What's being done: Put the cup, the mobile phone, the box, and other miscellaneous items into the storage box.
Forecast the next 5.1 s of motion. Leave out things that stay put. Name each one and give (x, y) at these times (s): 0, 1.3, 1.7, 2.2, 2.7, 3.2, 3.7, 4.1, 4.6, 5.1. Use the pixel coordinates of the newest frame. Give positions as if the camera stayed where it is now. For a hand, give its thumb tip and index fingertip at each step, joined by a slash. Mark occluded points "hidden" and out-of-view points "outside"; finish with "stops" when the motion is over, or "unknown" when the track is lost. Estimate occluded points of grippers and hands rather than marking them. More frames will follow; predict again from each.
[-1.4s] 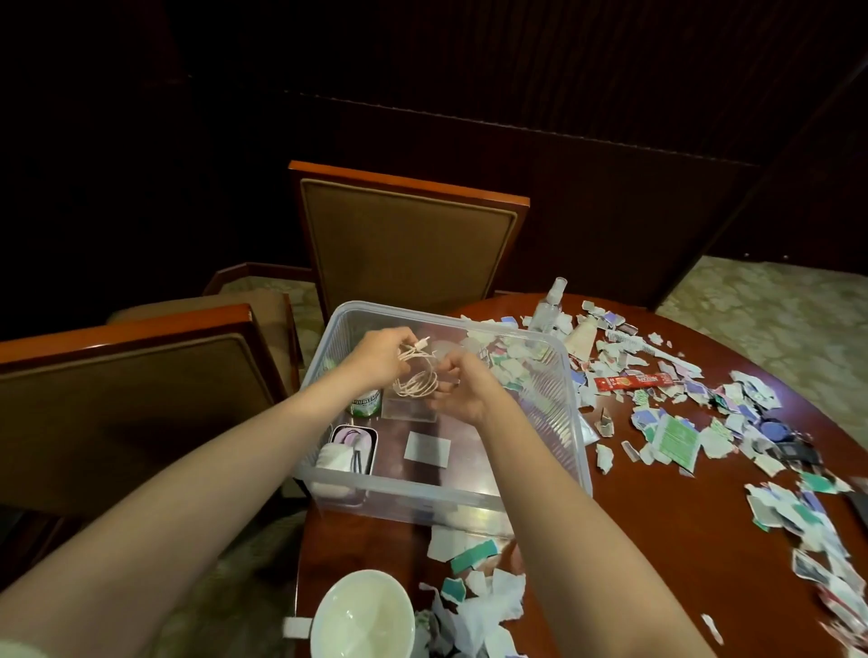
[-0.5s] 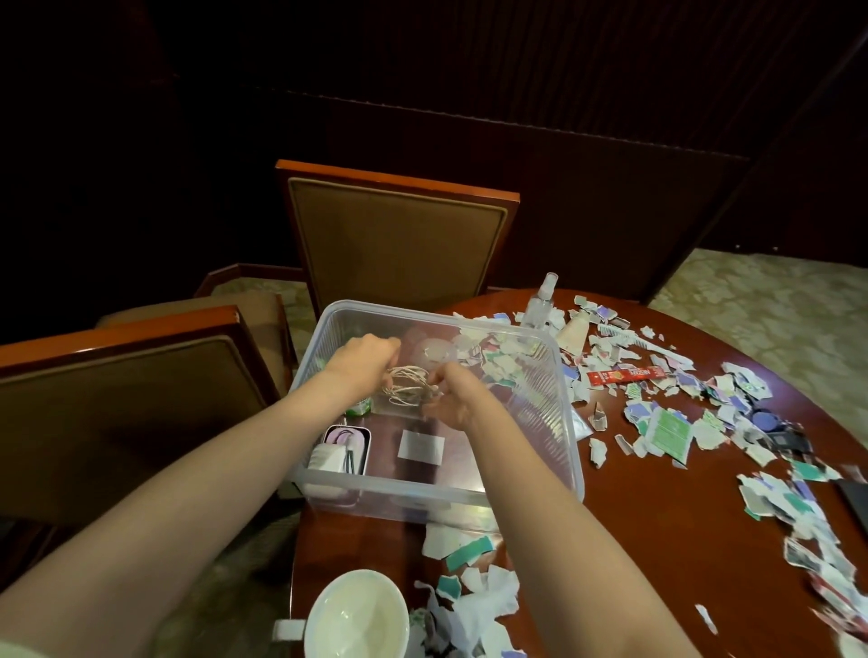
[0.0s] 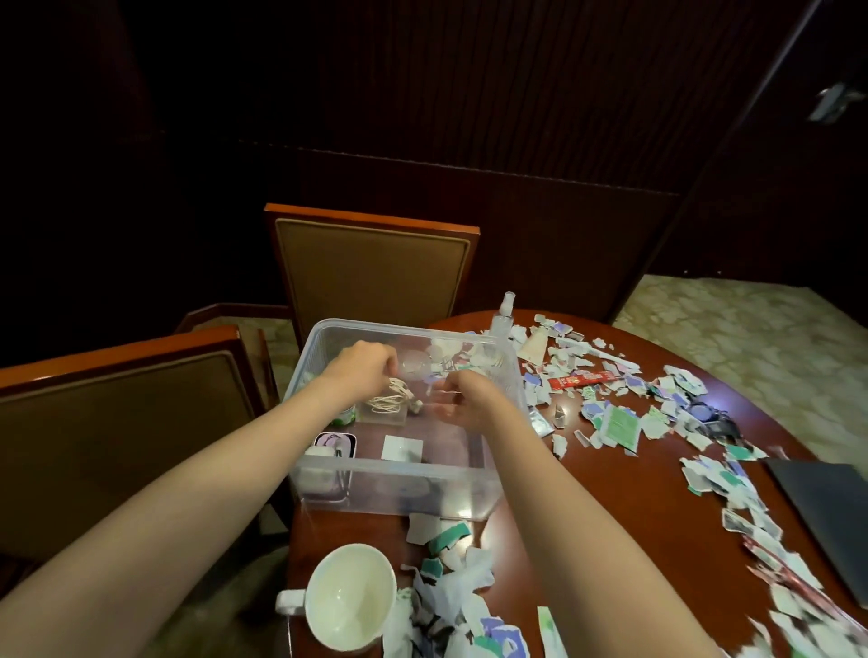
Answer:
pale green tube: hidden outside outside outside outside (683, 545) (492, 392) (417, 387) (377, 420) (369, 448)
spray bottle of yellow liquid: hidden hidden outside outside outside (724, 635) (566, 456) (493, 379) (441, 397) (428, 391)
left hand: (383, 375)/(395, 374) (664, 640)/(662, 649) outside outside outside (700, 587)/(673, 542) (523, 419)/(488, 384) (438, 401)/(415, 388) (401, 422)/(387, 415) (397, 432)/(368, 433)
right hand: (442, 391)/(433, 388) outside outside outside outside (704, 572)/(738, 589) (551, 400)/(563, 410) (466, 344)/(499, 340) (435, 395)/(445, 383) (426, 384)/(435, 371)

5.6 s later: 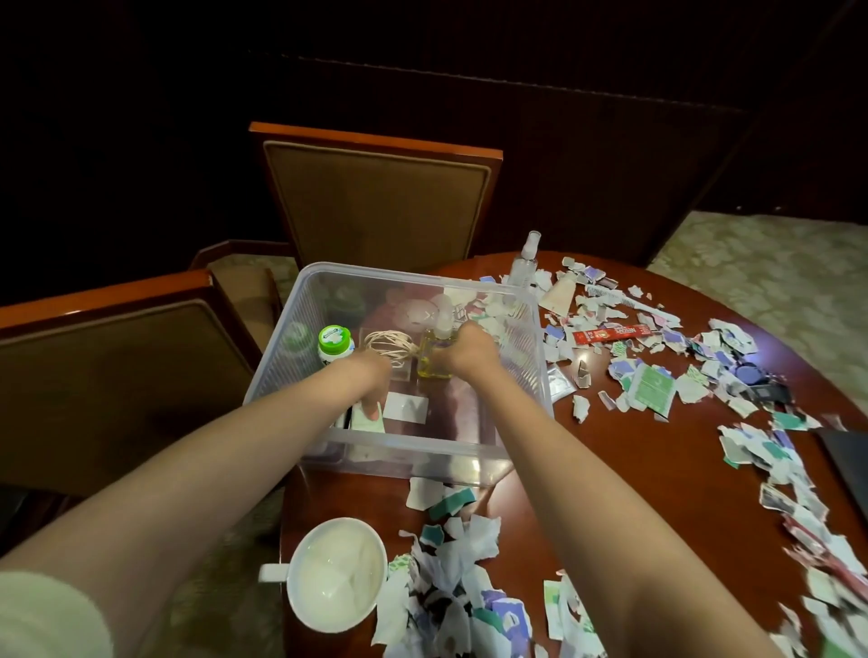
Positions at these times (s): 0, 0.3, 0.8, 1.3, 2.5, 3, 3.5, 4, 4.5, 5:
pale green tube: (368, 418) (368, 436) stops
green tea packet: outside outside outside outside outside outside outside outside outside (737, 504)
red coffee stick sachet: (827, 567) (827, 567) (827, 567) (827, 567) (827, 567) (827, 567) (814, 556) (836, 546) outside (781, 415)
left hand: (374, 417)/(377, 400) (359, 407)/(386, 405) (383, 381)/(407, 391) (502, 353)/(521, 376) (860, 639)/(842, 647) outside outside/(855, 655) outside/(856, 656) outside/(856, 650) (750, 491)/(729, 500)
right hand: (431, 347)/(447, 341) (432, 358)/(448, 351) (464, 361)/(469, 356) (557, 368)/(546, 386) outside outside outside outside outside (799, 459)/(805, 447)

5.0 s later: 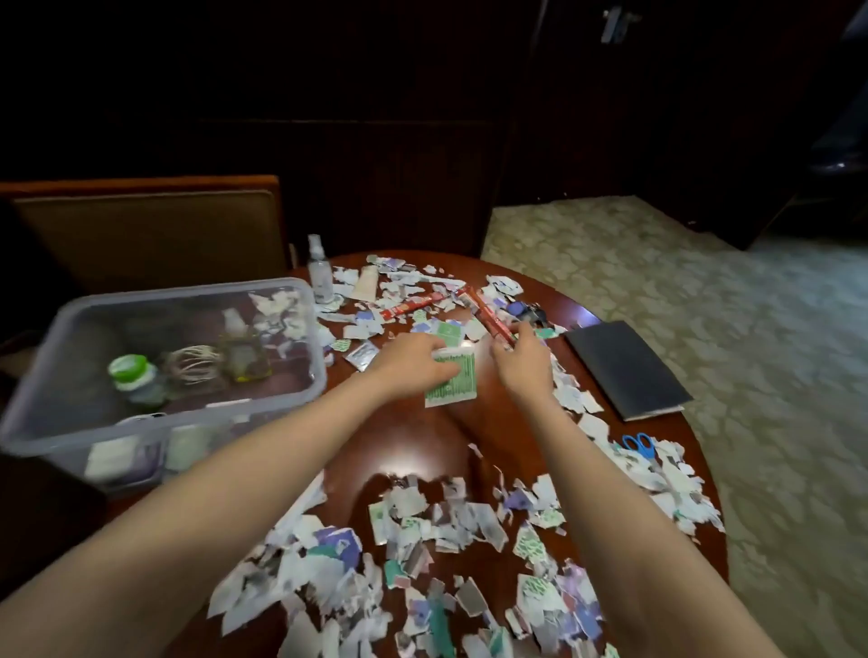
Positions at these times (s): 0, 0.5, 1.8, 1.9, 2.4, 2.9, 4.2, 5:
green tea packet: (452, 377) (208, 332) (223, 371) (226, 372) (243, 382) (287, 374) (293, 378) (293, 378)
red coffee stick sachet: (491, 317) (279, 322) hidden hidden (259, 451) stops
left hand: (455, 365)/(444, 375) (203, 317)/(194, 334) (217, 362)/(217, 371) (218, 362)/(221, 368) (226, 383)/(232, 386) (214, 397)/(220, 405) (314, 317)/(326, 328) (534, 403)/(536, 415)
right hand: (497, 340)/(505, 333) (297, 315)/(303, 312) (259, 399)/(260, 398) (266, 408)/(268, 405) (246, 386)/(259, 375) (285, 357)/(283, 349) (384, 327)/(379, 334) (603, 450)/(597, 456)

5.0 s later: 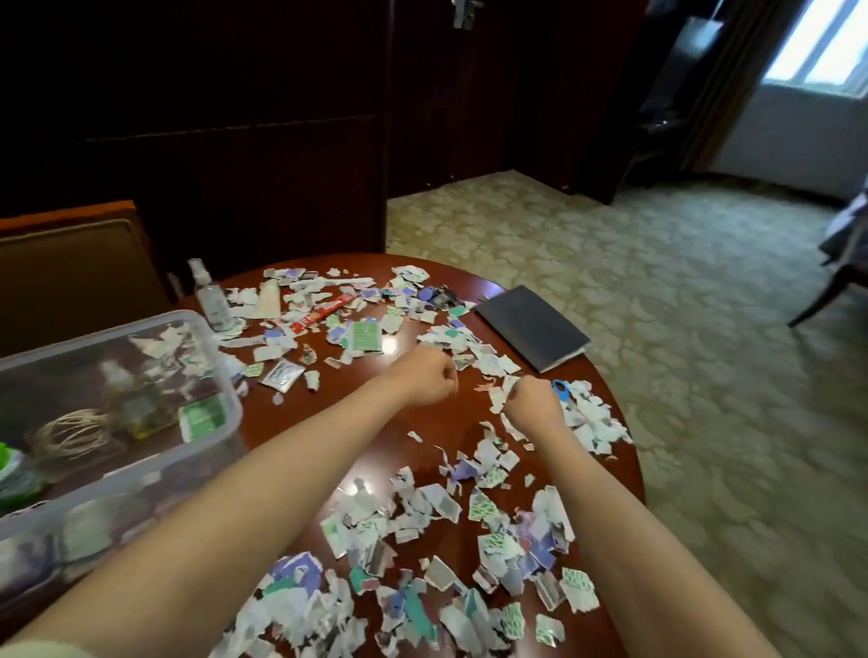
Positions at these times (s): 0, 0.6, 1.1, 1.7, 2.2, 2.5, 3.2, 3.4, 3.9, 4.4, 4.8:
blue-handled scissors: (562, 393) (562, 393) (562, 393) (559, 389) (537, 355) (504, 338) (329, 325) (258, 325) (94, 371) (115, 439) (141, 442)
silver foil packet: (577, 460) (577, 460) (587, 462) (552, 431) (499, 394) (453, 384) (293, 361) (230, 363) (105, 395) (84, 444) (110, 438)
left hand: (449, 377)/(454, 388) (544, 430)/(542, 439) (587, 472)/(569, 431) (552, 445)/(542, 437) (502, 411)/(494, 402) (457, 401)/(448, 391) (298, 380)/(283, 382) (231, 381)/(219, 382) (105, 405)/(101, 408) (45, 455)/(32, 450) (76, 442)/(71, 449)
right hand: (519, 402)/(515, 408) (609, 422)/(599, 428) (582, 408)/(581, 420) (567, 408)/(577, 404) (538, 361)/(555, 366) (514, 345)/(520, 351) (347, 328)/(357, 325) (281, 329)/(293, 330) (143, 357)/(159, 354) (135, 416)/(145, 414) (160, 404)/(161, 391)

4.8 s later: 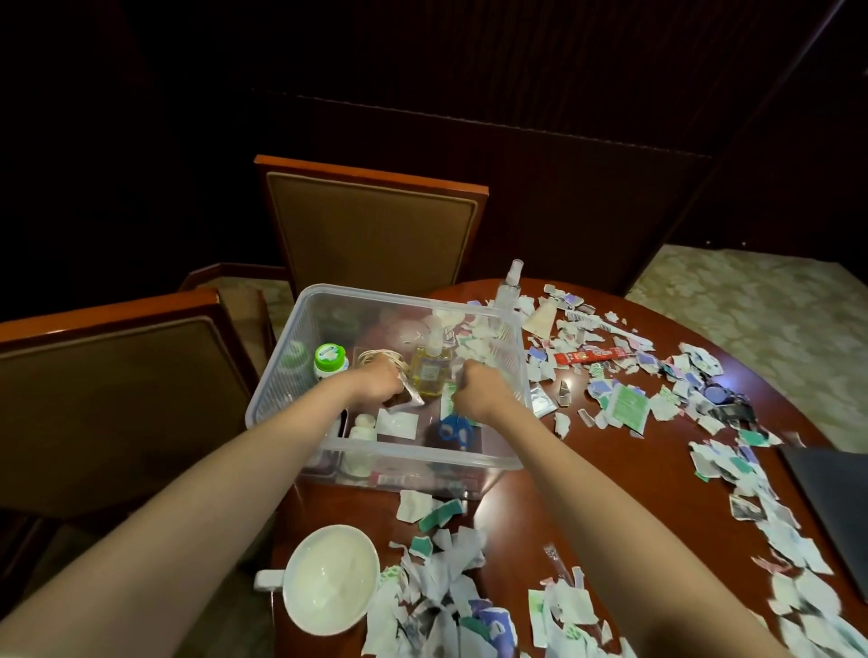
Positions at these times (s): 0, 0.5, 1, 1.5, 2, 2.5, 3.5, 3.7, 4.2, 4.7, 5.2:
blue-handled scissors: (456, 430) (492, 418) (492, 418) (431, 438) (426, 447) stops
silver foil packet: (410, 392) (464, 391) (451, 402) (451, 403) (462, 404) stops
left hand: (396, 386)/(398, 395) (455, 394)/(472, 394) (428, 415)/(435, 419) (406, 451)/(402, 456) (418, 404)/(421, 413) (409, 400)/(416, 406) (498, 373)/(510, 386) (533, 407)/(538, 414) (604, 436)/(599, 446) (598, 397)/(599, 408) (587, 362)/(580, 338)
right hand: (463, 391)/(463, 377) (482, 375)/(483, 336) (474, 391)/(464, 370) (468, 409)/(464, 414) (466, 448)/(461, 440) (451, 437)/(451, 433) (589, 409)/(578, 406) (620, 453)/(602, 434) (682, 487)/(666, 473) (663, 441)/(655, 435) (627, 411)/(634, 384)

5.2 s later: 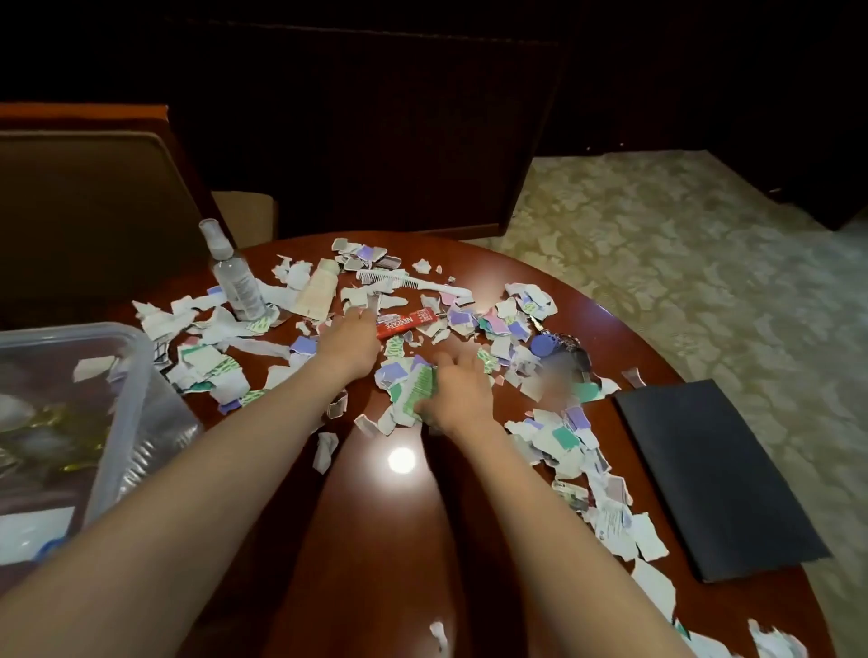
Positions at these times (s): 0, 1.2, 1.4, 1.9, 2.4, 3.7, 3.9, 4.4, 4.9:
red coffee stick sachet: (403, 323) (27, 318) outside outside hidden hidden hidden (5, 632) hidden
green tea packet: (420, 389) (220, 374) (122, 378) (4, 405) (101, 457) (143, 459) stops
left hand: (376, 340)/(369, 307) outside outside outside outside/(35, 594) outside/(19, 436) outside/(15, 370) (114, 273)/(135, 284) (224, 271)/(214, 234)
right hand: (422, 400)/(435, 358) (204, 384)/(232, 358) (88, 392)/(118, 372) outside (85, 450)/(99, 430) (76, 364)/(85, 352) (114, 332)/(121, 322) (252, 331)/(254, 334) (304, 293)/(306, 307)

